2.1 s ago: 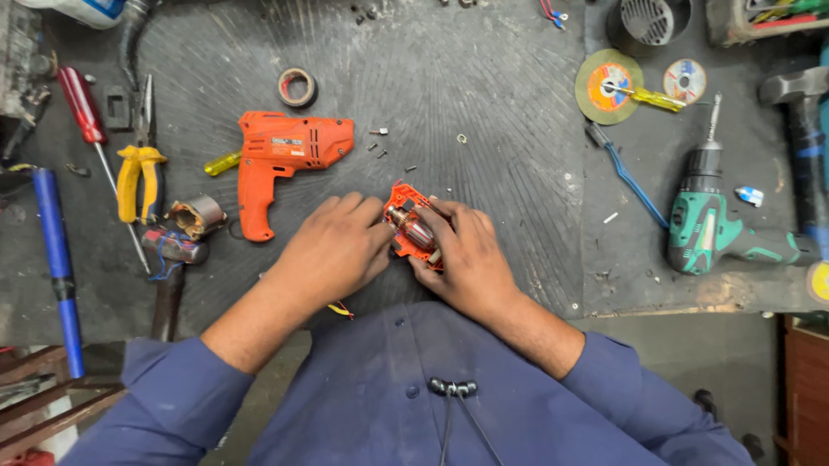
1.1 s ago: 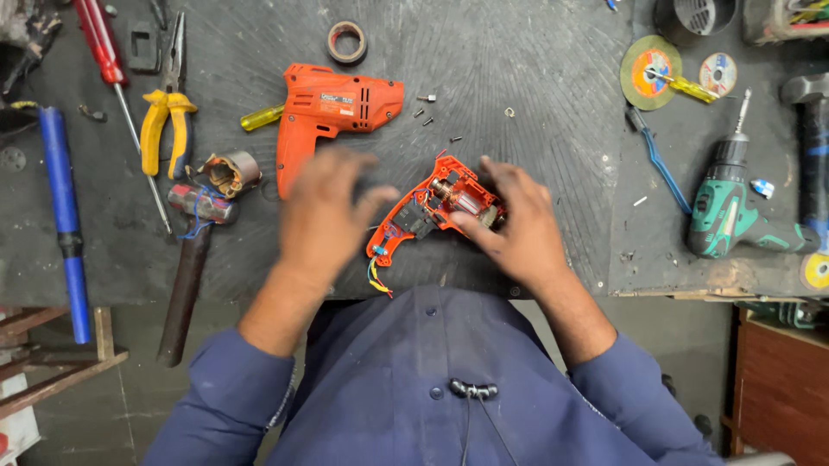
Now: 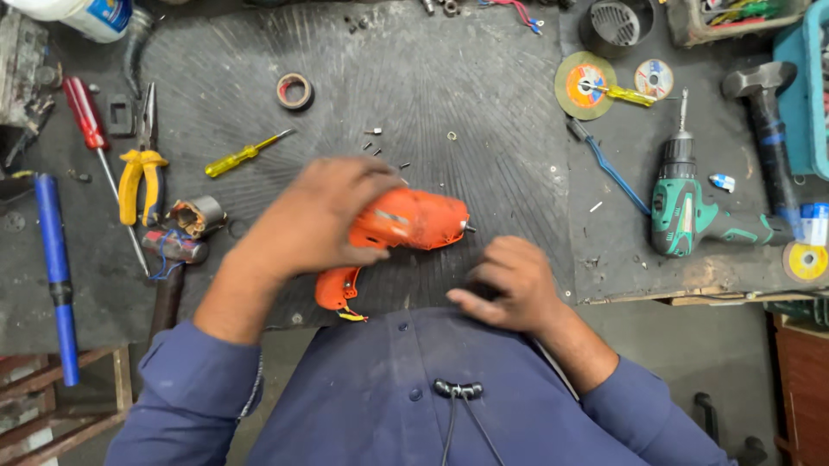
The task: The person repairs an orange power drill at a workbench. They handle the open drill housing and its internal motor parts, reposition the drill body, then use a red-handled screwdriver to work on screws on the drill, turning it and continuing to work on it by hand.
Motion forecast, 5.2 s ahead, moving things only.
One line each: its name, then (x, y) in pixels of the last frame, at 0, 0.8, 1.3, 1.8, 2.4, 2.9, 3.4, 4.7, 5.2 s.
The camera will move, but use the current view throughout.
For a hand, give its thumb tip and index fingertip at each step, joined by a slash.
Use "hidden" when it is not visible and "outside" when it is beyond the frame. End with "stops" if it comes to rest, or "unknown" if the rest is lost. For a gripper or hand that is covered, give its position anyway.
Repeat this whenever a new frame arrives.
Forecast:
orange drill body with motor: (389, 246) (411, 232) (420, 226) (414, 235) (415, 256) (403, 232) (423, 247) (421, 256) (406, 270)
orange drill housing cover: (395, 223) (413, 224) (422, 225) (414, 237) (418, 258) (407, 234) (426, 248) (423, 257) (410, 271)
left hand: (374, 255)/(394, 178) (394, 254)/(422, 193) (410, 252)/(417, 189) (419, 250)/(403, 171) (402, 295)/(384, 240) (383, 284)/(352, 238) (393, 280)/(381, 254) (366, 265)/(393, 248) (392, 310)/(377, 234)
right hand: (452, 295)/(480, 283) (447, 258)/(459, 204) (442, 257)/(452, 205) (417, 275)/(426, 193) (432, 274)/(428, 241) (418, 241)/(442, 174) (446, 283)/(452, 217) (447, 285)/(450, 222) (437, 307)/(430, 249)

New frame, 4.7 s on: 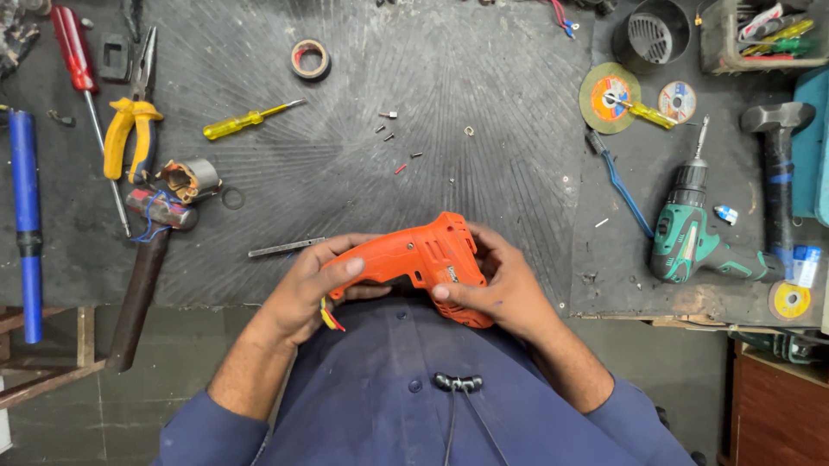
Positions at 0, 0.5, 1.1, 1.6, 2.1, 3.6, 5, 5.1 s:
orange drill body with motor: (417, 259) (403, 274) (408, 308) (417, 311) (420, 322) (438, 223) (385, 210) (385, 210)
orange drill housing cover: (417, 259) (403, 274) (408, 293) (417, 295) (419, 298) (438, 220) (385, 207) (385, 207)
left hand: (358, 262)/(387, 246) (381, 313)/(375, 231) (381, 316)/(380, 264) (389, 334)/(391, 265) (389, 333)/(397, 283) (418, 240)/(436, 184) (334, 259)/(326, 237) (337, 259)/(328, 241)
right hand: (439, 293)/(449, 226) (427, 314)/(426, 253) (437, 348)/(447, 280) (444, 348)/(453, 279) (443, 350)/(453, 288) (451, 249)/(454, 201) (445, 237)/(455, 203) (445, 236)/(457, 209)

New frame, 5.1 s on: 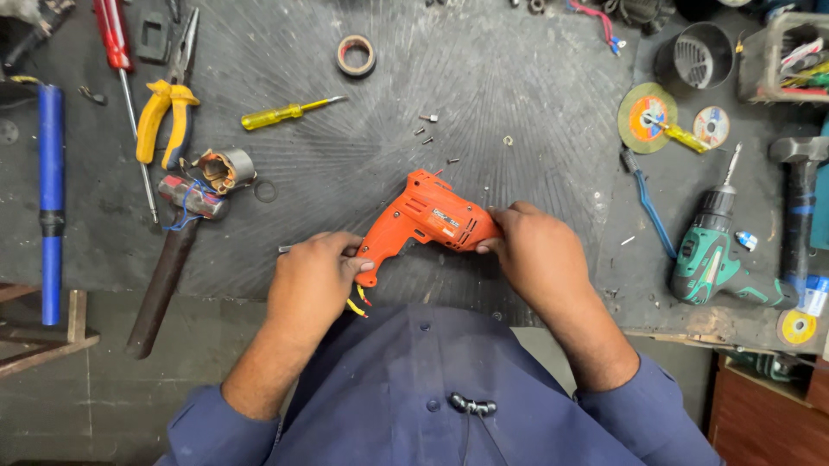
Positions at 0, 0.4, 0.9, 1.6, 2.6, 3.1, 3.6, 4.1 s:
orange drill body with motor: (420, 216) (419, 217) (413, 203) (402, 208) (376, 243) (386, 240) (409, 219) (418, 220)
orange drill housing cover: (420, 214) (419, 213) (413, 203) (402, 208) (376, 243) (386, 240) (409, 216) (418, 217)
left hand: (368, 262)/(360, 243) (370, 279)/(345, 268) (364, 297)/(350, 292) (380, 298)/(350, 285) (371, 278)/(350, 249) (371, 247)/(360, 243) (365, 256)/(363, 242) (363, 255)/(359, 245)
right hand: (478, 247)/(490, 220) (481, 243)/(492, 202) (391, 255)/(358, 225) (394, 256)/(371, 232) (398, 227)/(401, 229) (388, 211)/(392, 211) (436, 278)/(422, 247) (477, 247)/(489, 206)

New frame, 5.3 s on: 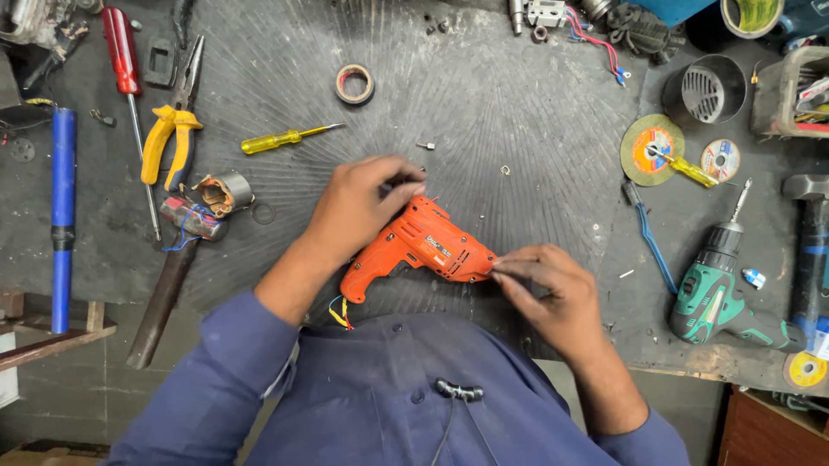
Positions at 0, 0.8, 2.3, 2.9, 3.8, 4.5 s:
left hand: (419, 189)/(416, 178) (404, 224)/(406, 210) (426, 168)/(421, 154) (367, 269)/(367, 260) (376, 339)/(374, 331) (379, 352)/(372, 340)
right hand: (499, 277)/(500, 263) (469, 278)/(472, 265) (473, 287)/(471, 281) (451, 277)/(447, 274) (453, 282)/(456, 272) (418, 274)/(412, 267)

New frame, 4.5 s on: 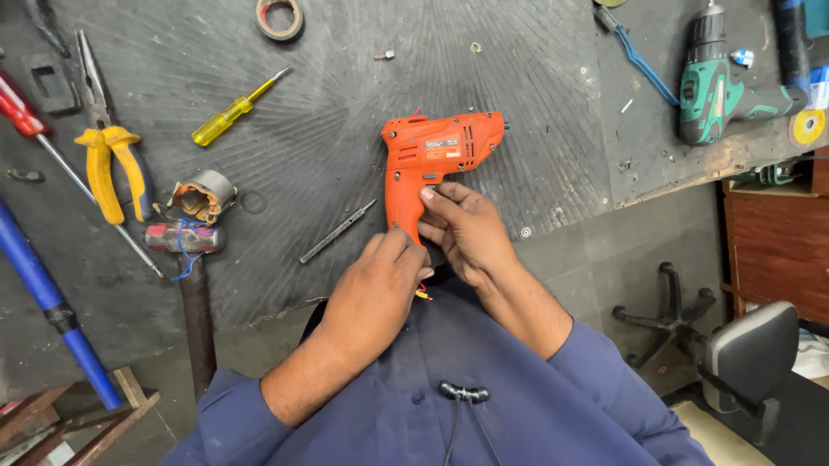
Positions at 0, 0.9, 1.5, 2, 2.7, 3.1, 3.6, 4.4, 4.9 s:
orange drill body with motor: (425, 158) (425, 164) (428, 154) (435, 138) (421, 145) (401, 153) (395, 158) stops
orange drill housing cover: (425, 155) (425, 162) (427, 151) (434, 135) (420, 142) (402, 153) (395, 158) stops
red-handled screwdriver: (32, 128) (32, 128) (32, 128) (32, 128) outside (205, 204) (341, 195) (354, 164) (405, 174)
left hand: (429, 277)/(417, 269) (428, 268)/(422, 266) (431, 262)/(418, 253) (409, 241)/(429, 219) outside (271, 195)/outside (369, 190)/(296, 173) (376, 170)/(312, 127) (400, 173)/(363, 124)
right hand: (429, 191)/(419, 189) (442, 277)/(444, 253) (435, 252)/(436, 236) (442, 237)/(437, 221) (446, 182)/(460, 153) (399, 169)/(395, 92) (398, 165)/(393, 94) (394, 165)/(390, 93) (397, 183)/(392, 89)

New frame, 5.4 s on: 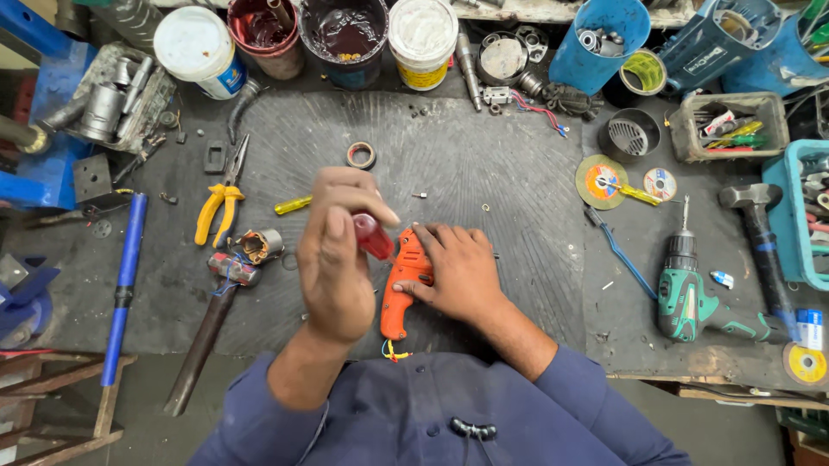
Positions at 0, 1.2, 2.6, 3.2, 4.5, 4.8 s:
red-handled screwdriver: (373, 238) (362, 226) (345, 225) (351, 229) (375, 230) (389, 228)
left hand: (338, 221)/(372, 218) (329, 208)/(379, 221) (278, 208)/(358, 221) (309, 198)/(367, 223) (368, 205)/(395, 211) (370, 214)/(404, 223)

